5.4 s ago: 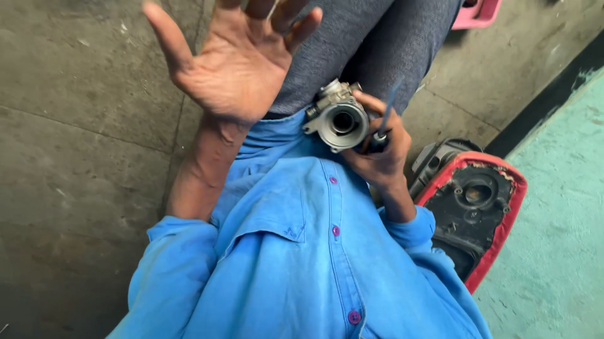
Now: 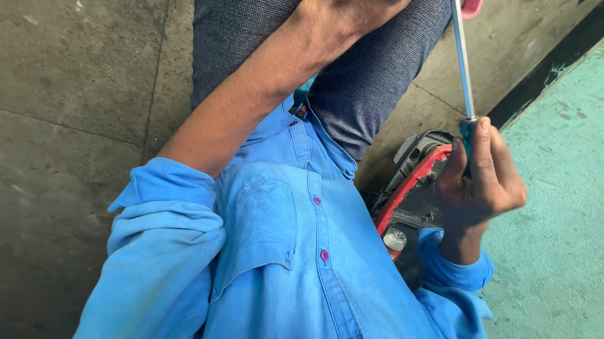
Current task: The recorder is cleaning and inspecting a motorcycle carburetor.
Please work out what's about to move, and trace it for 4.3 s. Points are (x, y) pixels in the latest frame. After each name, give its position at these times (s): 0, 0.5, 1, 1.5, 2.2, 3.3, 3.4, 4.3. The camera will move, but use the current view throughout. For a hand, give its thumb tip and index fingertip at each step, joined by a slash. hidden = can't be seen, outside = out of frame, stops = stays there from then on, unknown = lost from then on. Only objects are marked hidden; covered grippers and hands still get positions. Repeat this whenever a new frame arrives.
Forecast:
metal carburetor body: hidden hidden hidden outside (505, 35) (469, 17) (475, 12) outside
large teal-handled screwdriver: (466, 85) (457, 83) (556, 67) (531, 89) (426, 104) hidden hidden hidden
small steel wrench: hidden hidden hidden (466, 61) (466, 61) (513, 103) (475, 100) (460, 96)
right hand: (463, 135)/(482, 118) (453, 135)/(475, 116) (510, 128)/(551, 109) (511, 141)/(558, 116) (406, 110)/(425, 112) (520, 98)/(528, 71) (493, 102)/(506, 75) (475, 79)/(494, 50)

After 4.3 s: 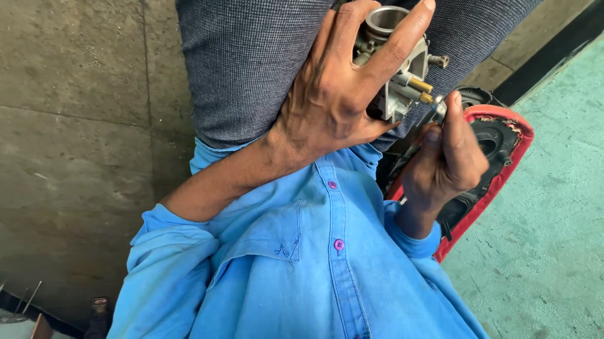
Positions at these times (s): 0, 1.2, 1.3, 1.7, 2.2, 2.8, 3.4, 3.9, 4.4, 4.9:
metal carburetor body: (398, 64) (386, 71) (386, 69) (388, 79) (397, 78) (396, 75) (396, 78) (403, 82) (409, 82) (405, 80)
small steel wrench: (425, 132) (412, 130) (413, 128) (415, 133) (426, 125) (420, 123) (413, 121) (454, 128) (417, 128) (411, 128)
left hand: (398, 102)/(422, 20) (398, 96)/(406, 27) (403, 95)/(407, 27) (410, 95)/(410, 28) (406, 100)/(421, 29) (401, 100)/(418, 29) (407, 97)/(417, 32) (413, 103)/(431, 33) (412, 100)/(439, 35) (412, 91)/(428, 30)
right hand: (438, 119)/(455, 96) (411, 126)/(431, 101) (409, 127)/(431, 101) (413, 135)/(433, 113) (424, 128)/(439, 105) (421, 117)/(432, 97) (414, 126)/(425, 104) (450, 136)/(480, 106) (417, 130)/(431, 104) (413, 128)/(425, 101)

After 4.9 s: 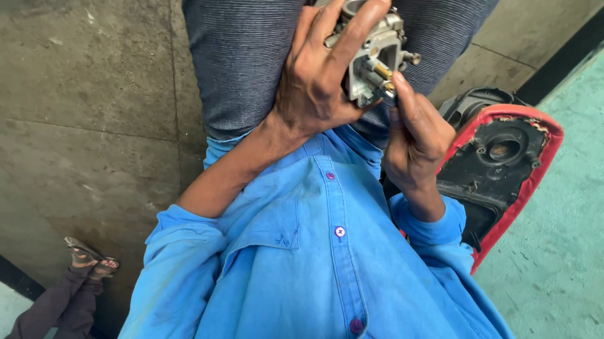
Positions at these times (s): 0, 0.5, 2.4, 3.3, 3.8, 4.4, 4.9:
metal carburetor body: (373, 55) (407, 15) outside outside (445, 35) (448, 61) (440, 57)
small steel wrench: (393, 105) (504, 17) hidden outside hidden hidden hidden
left hand: (384, 67)/(381, 3) (434, 51)/outside outside (465, 44)/outside (460, 72)/outside (464, 81)/outside (470, 93)/outside
right hand: (395, 105)/(397, 74) (499, 22)/(494, 17) unknown

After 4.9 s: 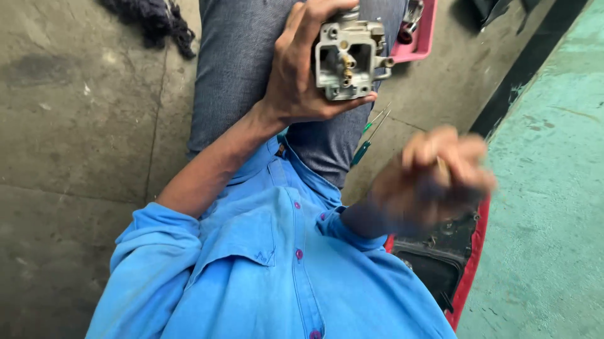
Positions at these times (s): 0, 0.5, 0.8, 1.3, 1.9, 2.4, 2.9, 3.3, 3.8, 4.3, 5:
metal carburetor body: (347, 58) (358, 50) (359, 54) (362, 54) (362, 54) (357, 57) (349, 58) (347, 61) (364, 61) (372, 72) (377, 63)
small brass jet: (441, 168) (398, 100) (382, 101) (378, 100) (372, 93) (365, 89) (365, 93) (359, 92) (392, 99) (388, 91) (390, 83)
left hand: (377, 92)/(346, 6) (380, 84)/(353, 2) (383, 89)/outside (373, 82)/outside (365, 82)/(361, 13) (352, 76)/(362, 25) (344, 62)/(366, 25) (342, 68)/(364, 27) (364, 88)/(365, 29) (367, 96)/(365, 33) (375, 89)/(368, 20)
right hand: (447, 185)/(463, 183) (394, 109)/(407, 101) (378, 104)/(390, 101) (375, 102)/(386, 100) (369, 93)/(385, 99) (362, 89)/(372, 94) (362, 94)/(373, 103) (354, 92)/(375, 104) (394, 98)/(412, 113) (388, 89)/(413, 105) (387, 81)/(412, 99)

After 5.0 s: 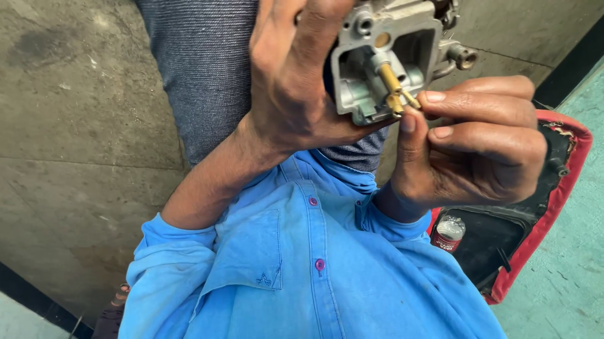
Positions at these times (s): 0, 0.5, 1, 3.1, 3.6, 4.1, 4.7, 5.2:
metal carburetor body: (389, 57) (376, 58) (364, 56) hidden hidden hidden (415, 101) (399, 101)
small green screwdriver: hidden hidden hidden (451, 49) (544, 176) (537, 113) (556, 58) (388, 153)
left hand: (391, 91)/outside (383, 103)/(389, 12) (376, 83)/(391, 15) unknown
right hand: (405, 98)/(452, 128) (400, 103)/(440, 135) (388, 85)/(428, 133) (437, 67)/(436, 70) (582, 253)/outside (522, 147)/(539, 143) (532, 77)/(593, 36) (407, 175)/(409, 167)

